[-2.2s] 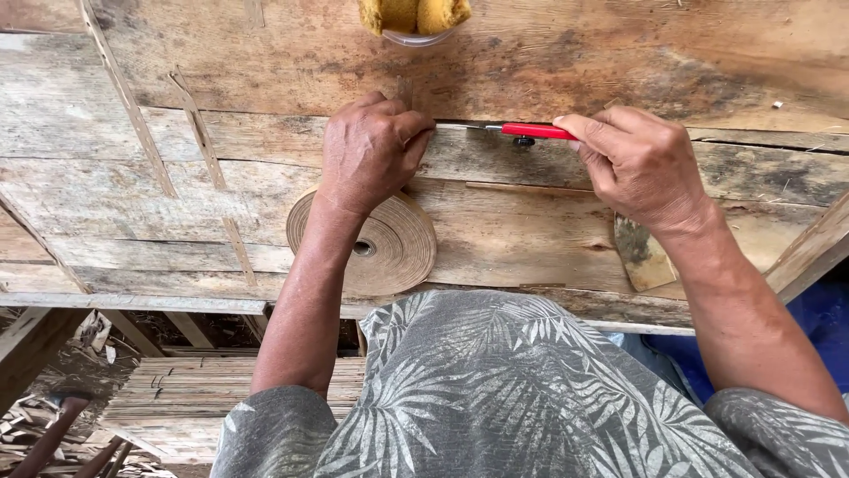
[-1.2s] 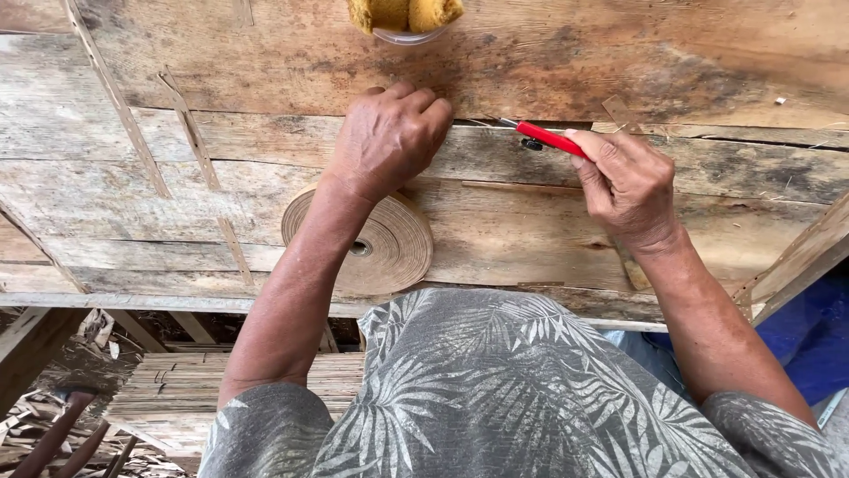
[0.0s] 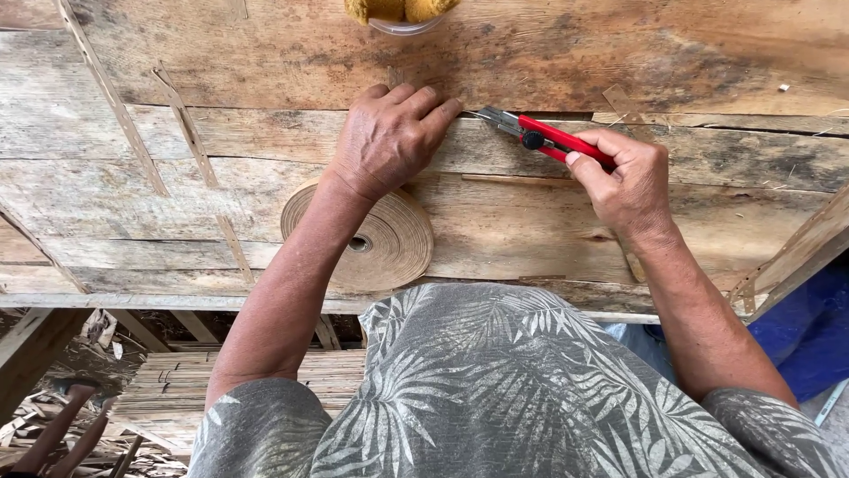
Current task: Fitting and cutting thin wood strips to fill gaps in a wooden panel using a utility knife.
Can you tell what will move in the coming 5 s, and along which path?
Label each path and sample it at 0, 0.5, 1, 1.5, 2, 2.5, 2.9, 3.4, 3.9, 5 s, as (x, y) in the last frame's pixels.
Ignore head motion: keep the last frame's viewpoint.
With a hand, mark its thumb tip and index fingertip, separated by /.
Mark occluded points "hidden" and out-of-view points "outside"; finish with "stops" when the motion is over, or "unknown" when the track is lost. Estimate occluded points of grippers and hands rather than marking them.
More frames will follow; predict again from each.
red utility knife: (549, 138) (542, 140) (543, 143) (556, 131) (622, 86) (740, 65) stops
long thin wood strip: (520, 179) (520, 179) (520, 179) (520, 179) (520, 179) (520, 179) (520, 179) (562, 152) (553, 121) (523, 116)
curved wood sliver: (468, 113) (467, 114) (469, 114) (370, 107) (265, 100) (152, 92) stops
left hand: (440, 111)/(456, 105) (446, 108)/(458, 111) (464, 124)/(453, 118) (435, 91)/(416, 111) (160, 124)/(156, 113) (421, 160)/(421, 140) (416, 204)/(416, 197) (410, 176)/(405, 160) (463, 171)/(453, 123) (466, 162)/(428, 112)
right hand: (574, 155)/(564, 147) (568, 158)/(559, 146) (566, 159)/(557, 147) (577, 150)/(570, 138) (634, 107)/(635, 103) (712, 142)/(739, 122) (624, 192)/(637, 180) (656, 172)/(650, 172) (656, 123)/(652, 118) (617, 116)/(613, 112)

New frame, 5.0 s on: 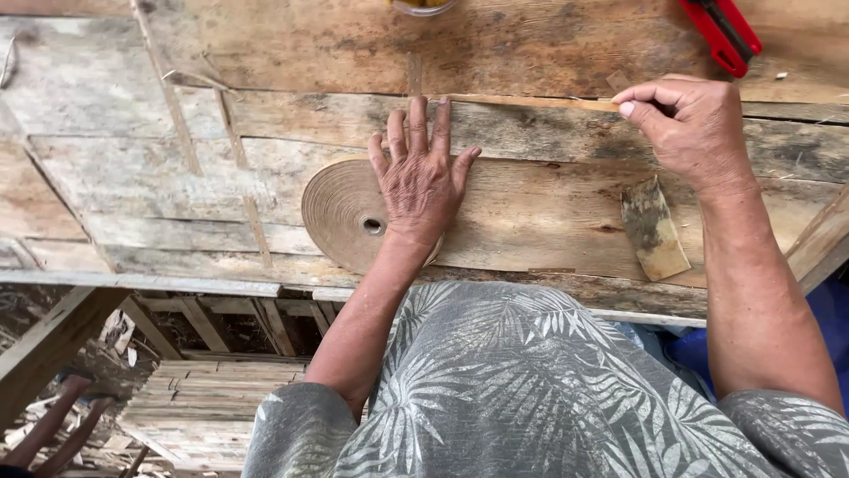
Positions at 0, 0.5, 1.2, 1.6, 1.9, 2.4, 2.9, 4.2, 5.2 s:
left hand: (479, 147)/(444, 97) (474, 142)/(432, 95) (471, 145)/(425, 95) (466, 145)/(423, 95) (464, 144)/(420, 96) (465, 146)/(417, 96) (465, 144)/(416, 93) (458, 142)/(418, 97) (527, 145)/(543, 96)
right hand: (622, 102)/(619, 98) (623, 100)/(619, 93) (605, 99)/(602, 95) (613, 99)/(613, 96) (612, 101)/(615, 99) (610, 100)/(614, 100) (611, 93)/(615, 89) (621, 102)/(629, 104) (618, 91)/(623, 96)

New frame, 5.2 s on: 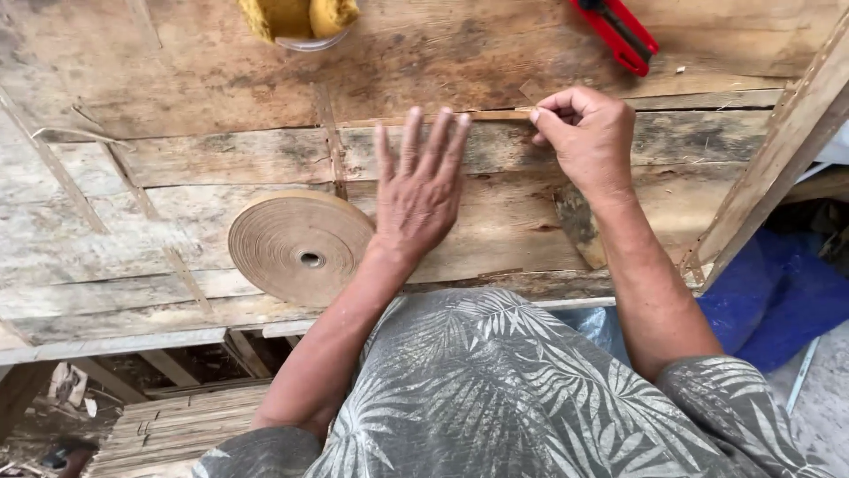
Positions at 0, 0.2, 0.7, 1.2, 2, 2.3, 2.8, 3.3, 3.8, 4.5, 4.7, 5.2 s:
red utility knife: (612, 25) (612, 25) (612, 25) (588, 26) (542, 162) (536, 141) (535, 143) (538, 146) (534, 146) (531, 170) (528, 186) (616, 166)
stained wood veneer scrap: (578, 226) (578, 226) (578, 226) (578, 226) (578, 226) (578, 226) (578, 226) (578, 226) (578, 226) (578, 226) (578, 226) (599, 220)
left hand: (453, 163)/(458, 117) (480, 169)/(470, 116) (485, 164)/(475, 114) (498, 124)/(481, 118) (498, 112)/(485, 111) (508, 109)/(483, 110) (506, 111)/(488, 113) (505, 111)/(489, 112) (505, 110)/(489, 113) (505, 110)/(492, 112) (505, 111)/(490, 115) (506, 111)/(492, 106)
right hand: (530, 105)/(535, 110) (530, 103)/(536, 110) (529, 101)/(537, 108) (588, 39)/outside (522, 189)/(546, 146) (515, 183)/(534, 141) (515, 186)/(532, 142) (513, 186)/(536, 143) (513, 185)/(531, 140) (506, 191)/(529, 151) (505, 207)/(529, 171) (534, 134)/(560, 104)

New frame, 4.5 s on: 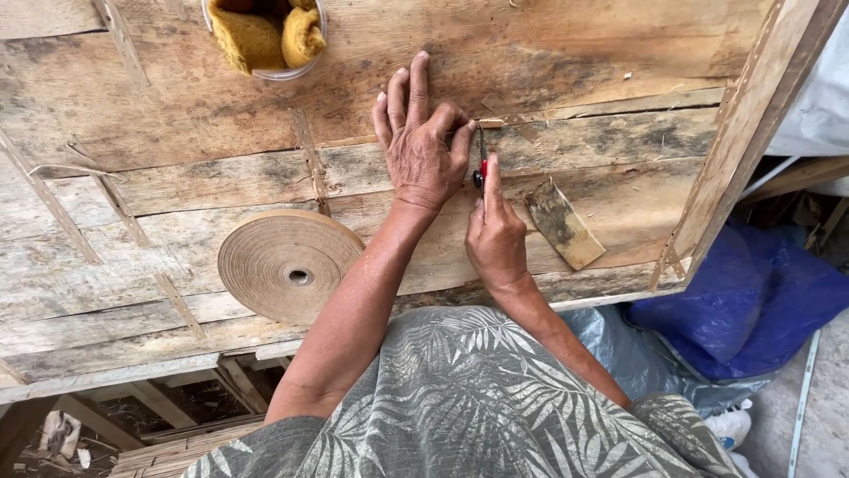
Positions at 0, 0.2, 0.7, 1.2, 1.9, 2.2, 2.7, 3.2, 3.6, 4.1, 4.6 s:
red utility knife: (482, 174) (483, 189) (551, 163) (551, 163) (551, 163) (551, 163) (560, 191) (489, 206) (479, 197) (475, 185) (515, 209)
right hand: (481, 203)/(497, 163) (481, 218)/(500, 182) (502, 148)/(521, 119) (491, 125)/(498, 120) (477, 130)/(480, 127) (494, 121)/(506, 110) (532, 193)/(566, 163) (484, 200)/(503, 161) (481, 192)/(497, 153) (485, 201)/(493, 152) (510, 212)/(537, 178)

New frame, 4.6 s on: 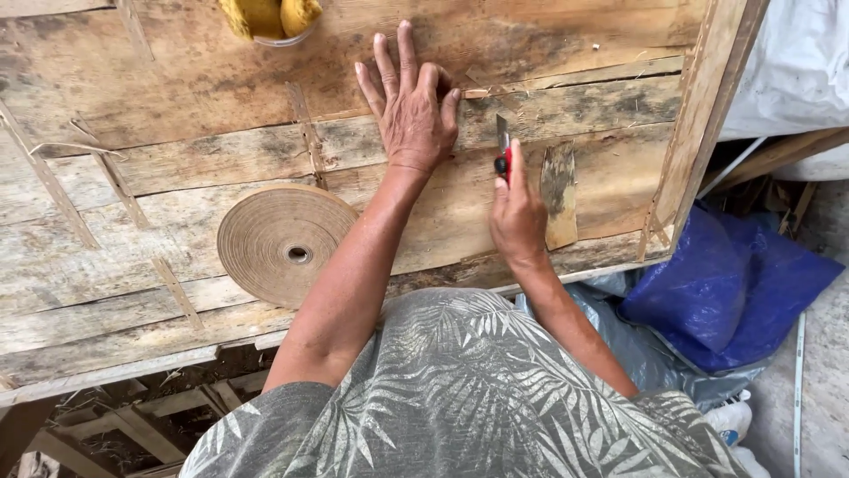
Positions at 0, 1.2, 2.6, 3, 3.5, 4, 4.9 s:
red utility knife: (504, 162) (504, 208) stops
small wood strip offcut: (476, 93) (443, 89) (650, 29) stops
left hand: (458, 93)/(443, 92) (450, 94)/(435, 91) (409, 130)/(394, 101) (408, 133)/(384, 103) (403, 136)/(382, 104) (414, 144)/(388, 102) (342, 248)/(297, 212)
right hand: (499, 178)/(522, 140) (466, 65)/(460, 73) (455, 123)/(454, 93) (455, 125)/(448, 95) (454, 119)/(446, 93) (458, 111)/(441, 92) (483, 225)/(483, 222)

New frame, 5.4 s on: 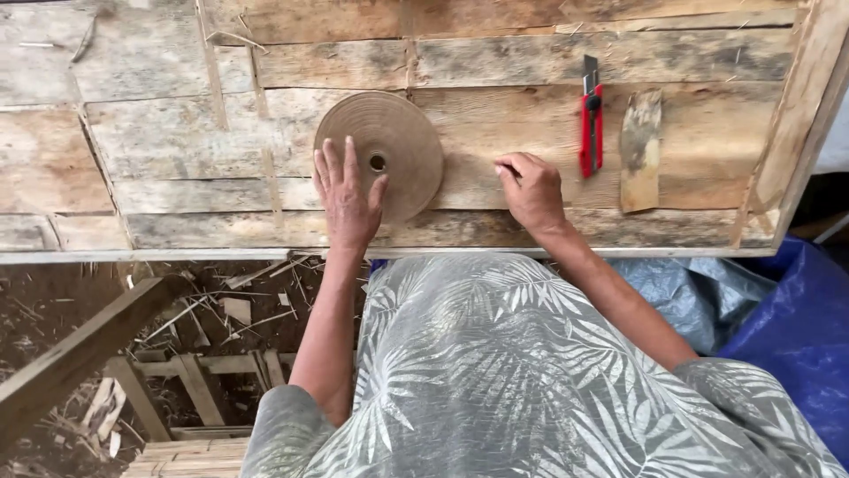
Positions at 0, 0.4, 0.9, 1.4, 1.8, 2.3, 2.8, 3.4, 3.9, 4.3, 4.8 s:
red utility knife: (590, 118) (590, 118) (590, 118) (590, 118) (590, 118) (590, 118) (590, 118) (593, 107) (556, 117) (445, 178) (408, 175)
roll of brown paper tape: (378, 158) (375, 155) (380, 158) (341, 162) (286, 135) (282, 129) stops
left hand: (388, 177)/(349, 137) (371, 164)/(336, 110) (373, 111)/(355, 94) (284, 115)/(288, 128) (213, 142)/(226, 156) (357, 171)/(364, 186) (372, 175)/(376, 177) (363, 188)/(364, 187) (364, 195)/(355, 193) (361, 198)/(351, 187) (363, 184)/(354, 176)
right hand: (495, 168)/(494, 163) (444, 198)/(438, 183) (436, 203)/(437, 192) (427, 182)/(430, 183) (427, 160)/(431, 159) (427, 191)/(428, 186) (446, 189)/(450, 183) (587, 129)/(615, 90) (549, 139)/(568, 103) (464, 189)/(449, 164) (420, 187)/(413, 166)

